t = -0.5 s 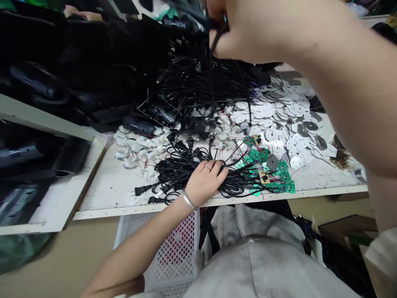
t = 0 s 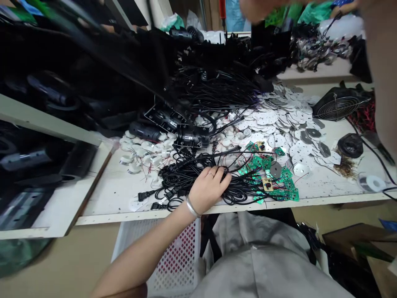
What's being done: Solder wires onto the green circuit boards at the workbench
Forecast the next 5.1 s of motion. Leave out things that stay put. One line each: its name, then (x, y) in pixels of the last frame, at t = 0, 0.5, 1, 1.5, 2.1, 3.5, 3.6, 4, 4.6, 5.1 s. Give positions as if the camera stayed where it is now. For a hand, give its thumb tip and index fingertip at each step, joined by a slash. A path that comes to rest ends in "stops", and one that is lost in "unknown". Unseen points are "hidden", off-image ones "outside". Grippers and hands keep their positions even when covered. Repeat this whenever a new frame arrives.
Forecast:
bundle of black power cords with circuit boards: (217, 180) (219, 181) (220, 184) (223, 184) (218, 185) (214, 176) (209, 167) (206, 150) (203, 146) (199, 143)
black power cord: hidden outside (211, 123) hidden hidden hidden hidden hidden hidden hidden
black plastic housing: (193, 137) (193, 137) (193, 137) (86, 28) (128, 70) hidden hidden hidden hidden hidden
left hand: (222, 188)/(229, 175) (224, 184)/(229, 175) (226, 184)/(229, 176) (226, 184)/(229, 176) (226, 184)/(229, 176) (217, 168)/(227, 160) (215, 157)/(224, 150) (215, 145)/(221, 132) (250, 177)/(256, 164) (306, 188)/(307, 182)

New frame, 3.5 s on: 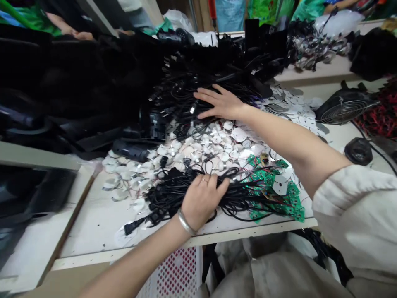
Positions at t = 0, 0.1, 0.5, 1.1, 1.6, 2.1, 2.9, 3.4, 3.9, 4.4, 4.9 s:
bundle of black power cords with circuit boards: (214, 192) (208, 182) (204, 164) (199, 161) (194, 159) stops
blue soldering iron: hidden hidden outside outside outside outside (395, 214) (391, 210) (359, 222) (333, 213) (323, 208)
white LED plate: hidden hidden hidden hidden (318, 185) (316, 187) (302, 204) (300, 202) (308, 205) (307, 204) (293, 204)
left hand: (217, 188)/(227, 178) (214, 177)/(224, 167) (213, 161)/(220, 145) (255, 196)/(260, 181) (318, 207)/(318, 199) (312, 191)/(310, 181) (300, 223)/(302, 216) (301, 224)/(300, 212) (294, 197)/(292, 189) (303, 183)/(301, 184) (293, 204)/(287, 203)
right hand: (212, 117)/(200, 114) (214, 117)/(199, 111) (256, 187)/(247, 169) (272, 188)/(262, 176) outside outside (384, 196)/(377, 191) (381, 194)/(374, 188) (330, 215)/(333, 211) (304, 208)/(312, 201) (304, 208)/(303, 200)

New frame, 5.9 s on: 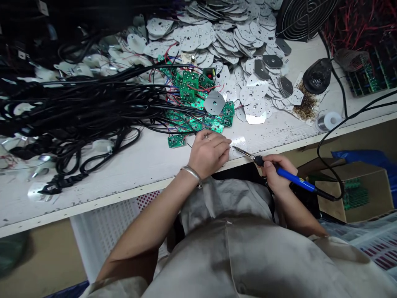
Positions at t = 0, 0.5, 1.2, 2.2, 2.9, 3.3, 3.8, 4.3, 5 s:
blue soldering iron: (278, 170) (276, 168) (262, 159) (253, 165) (254, 164) (279, 167) (276, 165) (277, 164) (265, 166)
left hand: (229, 148)/(229, 151) (228, 147)/(230, 150) (229, 147)/(231, 150) (222, 143)/(218, 130) (229, 147)/(228, 149) (227, 147)/(227, 149) (227, 147)/(228, 149) stops
right hand: (264, 162)/(264, 159) (263, 159)/(260, 157) (251, 162)/(253, 151) (242, 159)/(241, 154) (244, 161)/(242, 155) (271, 158)/(262, 156) (265, 156)/(256, 157) (268, 155)/(259, 155) unknown

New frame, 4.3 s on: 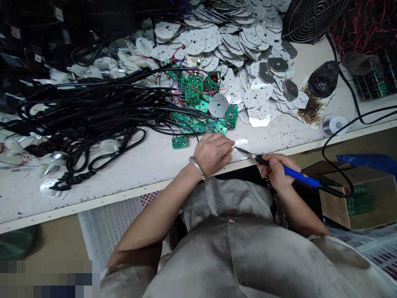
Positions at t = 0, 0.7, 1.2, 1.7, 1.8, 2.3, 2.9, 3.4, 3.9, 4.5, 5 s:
blue soldering iron: (280, 168) (268, 169) (260, 170) (252, 168) (254, 167) (256, 166) (257, 164) (257, 165) (289, 170) (284, 168) (284, 168)
small white motor with wires: hidden hidden outside (11, 151) (142, 142) (217, 140) (213, 138) stops
left hand: (231, 149)/(232, 151) (234, 153)/(234, 152) outside (35, 131)/(24, 121) (113, 128)/(104, 121) (233, 152)/(233, 152) (234, 151)/(232, 154) (237, 151)/(236, 153) (233, 153)/(235, 155) stops

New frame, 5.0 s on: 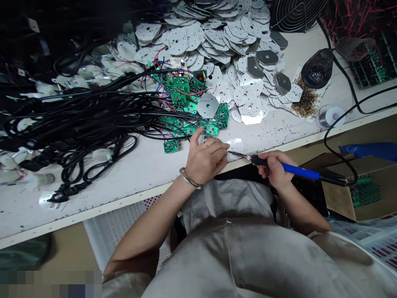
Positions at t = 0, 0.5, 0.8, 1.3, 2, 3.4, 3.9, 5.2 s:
blue soldering iron: (279, 166) (279, 166) (283, 166) (332, 149) (328, 137) (284, 161) (280, 161) (270, 129)
green circuit board with wires: hidden hidden hidden (206, 152) (202, 154) hidden hidden (95, 182)
white LED plate: (234, 148) (234, 148) (234, 148) (234, 148) (234, 148) (234, 148) (234, 148) (146, 178)
left hand: (226, 153)/(229, 155) (226, 153)/(229, 155) (226, 153)/(228, 156) (221, 145)/(219, 138) (215, 145)/(215, 141) (226, 151)/(229, 155) (226, 151)/(229, 155) (124, 179)/(132, 175)
right hand: (269, 157)/(259, 157) (270, 157)/(259, 156) (276, 157)/(265, 156) (336, 133)/(325, 130) (331, 120)/(324, 117) (272, 152)/(263, 153) (269, 153)/(260, 154) (259, 127)/(262, 110)

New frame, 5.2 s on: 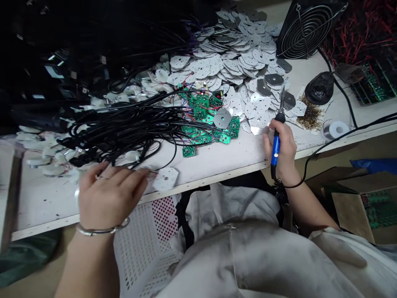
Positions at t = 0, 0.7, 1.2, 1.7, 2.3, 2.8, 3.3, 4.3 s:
blue soldering iron: (277, 139) (276, 152) (260, 154) (253, 158) (253, 178) (261, 183) stops
white LED plate: (165, 178) (156, 183) stops
green circuit board with wires: (189, 151) (188, 153) (187, 171) hidden hidden hidden hidden hidden
white LED plate: hidden (256, 143) (246, 150) (239, 157) (222, 163) stops
left hand: (149, 177)/(154, 174) (195, 162)/(196, 151) (203, 172)/(206, 166) (216, 166)/(217, 167) (216, 164)/(216, 167) (214, 167)/(213, 171) stops
right hand: (266, 136)/(269, 122) (259, 158)/(266, 137) (250, 158)/(251, 140) (238, 164)/(239, 145) (248, 183)/(243, 163) (252, 174)/(244, 174) (250, 171)/(242, 173) (249, 174)/(241, 174)

